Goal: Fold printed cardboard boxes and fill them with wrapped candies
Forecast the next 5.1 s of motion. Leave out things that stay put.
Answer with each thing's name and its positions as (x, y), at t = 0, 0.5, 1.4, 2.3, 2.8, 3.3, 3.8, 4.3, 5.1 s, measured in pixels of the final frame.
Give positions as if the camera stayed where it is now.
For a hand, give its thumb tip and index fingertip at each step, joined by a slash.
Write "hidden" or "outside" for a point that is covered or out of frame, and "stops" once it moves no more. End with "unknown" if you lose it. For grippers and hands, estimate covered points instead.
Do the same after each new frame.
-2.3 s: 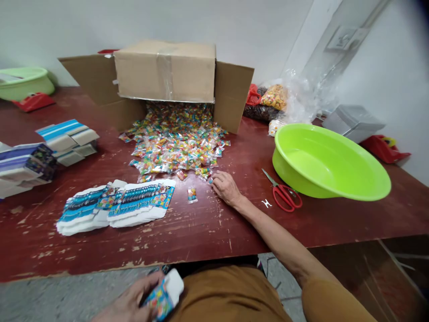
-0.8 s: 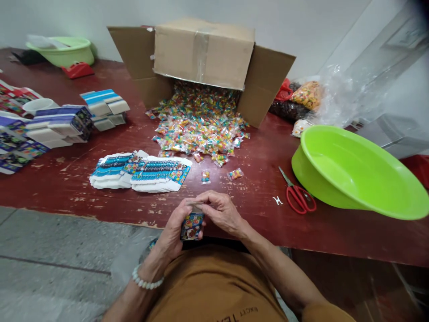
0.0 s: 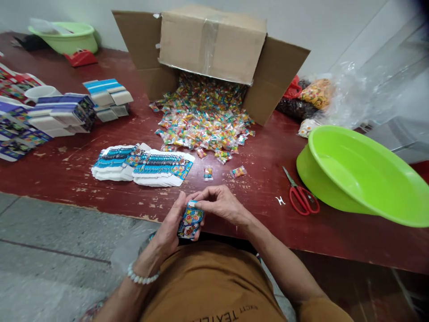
blue printed candy box: (191, 222) (189, 223) (139, 243) hidden hidden hidden hidden hidden hidden
blue printed candy box: hidden hidden (179, 171) (174, 216) (172, 205) (179, 205) (178, 214) (178, 210) (190, 240)
left hand: (188, 190)/(205, 192) (191, 195)/(202, 194) (139, 232)/(138, 224) (183, 213)/(193, 217) (193, 203)/(189, 201) (178, 197)/(168, 186) (178, 195)/(170, 190) (172, 188)/(188, 201) (188, 226)/(190, 220)
right hand: (192, 206)/(194, 207) (190, 208)/(189, 211) (167, 197)/(172, 169) (174, 189)/(176, 185) (173, 196)/(173, 198) (177, 189)/(182, 184) (178, 192)/(181, 190) (177, 194)/(179, 192) (204, 173)/(204, 168)

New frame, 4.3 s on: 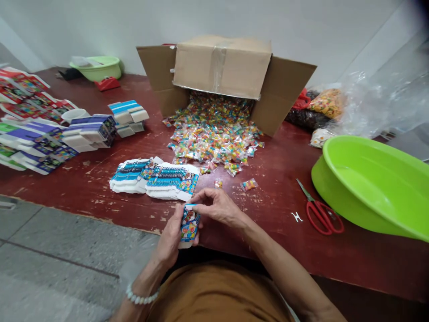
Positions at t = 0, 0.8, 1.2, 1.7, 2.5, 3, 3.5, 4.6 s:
blue printed candy box: (190, 224) (202, 258) (172, 277) (189, 237) (188, 239) (182, 239) hidden hidden
blue printed candy box: hidden hidden hidden hidden hidden hidden (191, 181) (197, 229)
wrapped candy packet: (219, 183) (218, 184) (203, 211) (192, 214) hidden hidden hidden hidden
left hand: (184, 202)/(200, 215) (200, 242)/(202, 236) (171, 280)/(178, 262) (194, 243)/(196, 220) (185, 208)/(200, 213) (183, 211)/(195, 208) (151, 252)/(153, 244) (208, 232)/(221, 228)
right hand: (189, 208)/(191, 206) (215, 185)/(215, 180) (201, 203)/(205, 201) (191, 208)/(195, 206) (191, 220)/(186, 224) (186, 228)/(182, 232) (187, 184)/(193, 165) (204, 198)/(204, 198)

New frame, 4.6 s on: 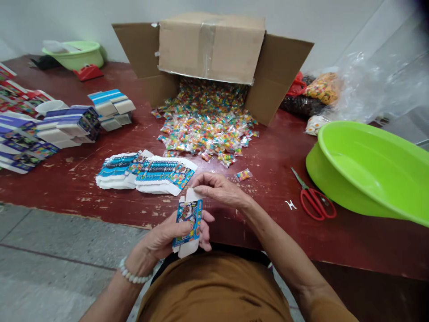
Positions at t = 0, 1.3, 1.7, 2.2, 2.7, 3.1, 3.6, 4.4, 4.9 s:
blue printed candy box: (188, 223) (179, 214) (177, 216) (194, 210) (194, 221) (189, 220) (190, 221) (178, 259) (168, 244)
blue printed candy box: hidden (196, 225) (220, 201) stops
wrapped candy packet: hidden (209, 178) (209, 178) (209, 178) (209, 178) (209, 178) (209, 178) (210, 179) (176, 213)
left hand: (197, 226)/(212, 220) (179, 207)/(196, 209) (193, 214)/(194, 213) (197, 210)/(178, 193) (192, 207)/(187, 201) (189, 204)/(188, 198) (187, 201)/(201, 201) (175, 252)/(175, 247) (173, 242)/(176, 228)
right hand: (193, 190)/(194, 191) (201, 207)/(209, 205) (214, 193)/(213, 187) (193, 196)/(193, 188) (193, 197)/(197, 198) (193, 199)/(194, 201) (191, 202)/(193, 201) (209, 175)/(211, 174) (179, 204)/(184, 205)

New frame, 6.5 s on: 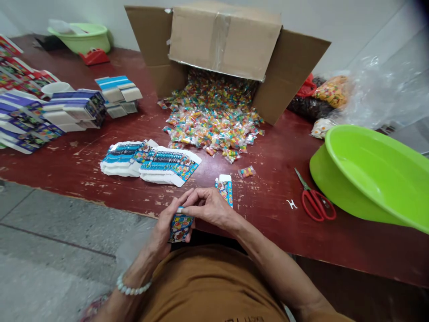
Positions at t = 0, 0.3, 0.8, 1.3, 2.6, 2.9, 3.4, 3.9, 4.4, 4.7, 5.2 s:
blue printed candy box: (225, 191) (225, 191) (223, 195) (192, 220) (195, 231) (187, 217) (194, 208) (197, 217) stops
left hand: (179, 196)/(193, 191) (180, 204)/(190, 192) (139, 233)/(139, 224) (196, 219)/(212, 218) (212, 247)/(204, 245) (204, 217)/(201, 221) (194, 207)/(177, 190) (194, 202)/(189, 199) (198, 204)/(183, 189) (191, 195)/(203, 211) (192, 196)/(205, 199)
right hand: (179, 209)/(186, 211) (177, 220)/(178, 215) (216, 235)/(213, 203) (203, 249)/(186, 244) (203, 234)/(195, 217) (197, 202)/(198, 197) (196, 198)/(199, 184) (197, 196)/(199, 194) (198, 198)/(199, 197) (196, 199)/(198, 202) (197, 199)/(199, 202)

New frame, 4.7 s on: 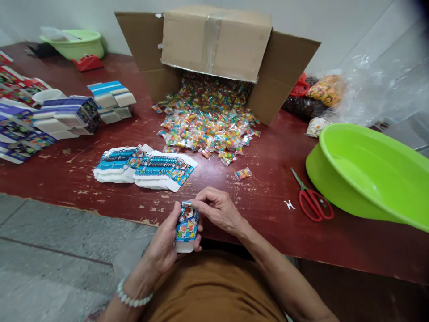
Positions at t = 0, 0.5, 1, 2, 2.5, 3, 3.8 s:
blue printed candy box: (187, 225) (188, 224) (191, 252) (189, 228) (185, 226) (182, 231) (165, 240)
wrapped candy packet: (243, 174) (243, 174) (245, 173) (193, 209) hidden hidden hidden
left hand: (186, 200)/(198, 216) (186, 202)/(201, 203) (191, 241)/(190, 232) (196, 229)/(194, 212) (184, 206)/(192, 202) (174, 198)/(191, 198) (168, 222)/(169, 208)
right hand: (190, 205)/(193, 208) (192, 205)/(194, 208) (238, 172)/(242, 167) (194, 200)/(197, 201) (198, 199)/(195, 199) (189, 214)/(187, 217) (185, 199)/(185, 197)

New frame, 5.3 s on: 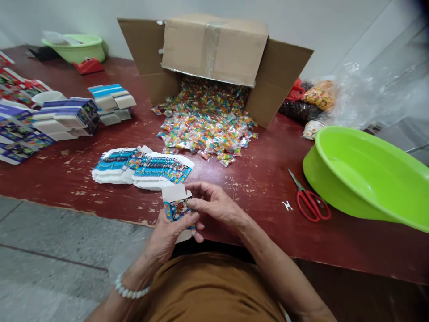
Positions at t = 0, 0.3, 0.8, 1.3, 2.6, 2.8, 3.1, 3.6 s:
blue printed candy box: (178, 211) (190, 208) (189, 222) (185, 222) (154, 278) (160, 242) (182, 225) (182, 226)
wrapped candy packet: hidden hidden hidden (225, 162) (224, 167) (209, 182) (183, 205) hidden
left hand: (202, 212)/(199, 211) (194, 208)/(180, 193) (188, 206)/(183, 201) (186, 200)/(194, 207) (146, 288)/(153, 266) (167, 244)/(170, 232) (191, 229)/(191, 209) (184, 206)/(191, 203)
right hand: (186, 201)/(183, 191) (193, 193)/(193, 185) (191, 199)/(193, 194) (189, 202)/(193, 205) (226, 166)/(228, 164) (211, 179)/(215, 175) (187, 200)/(191, 196) (190, 210)/(190, 197)

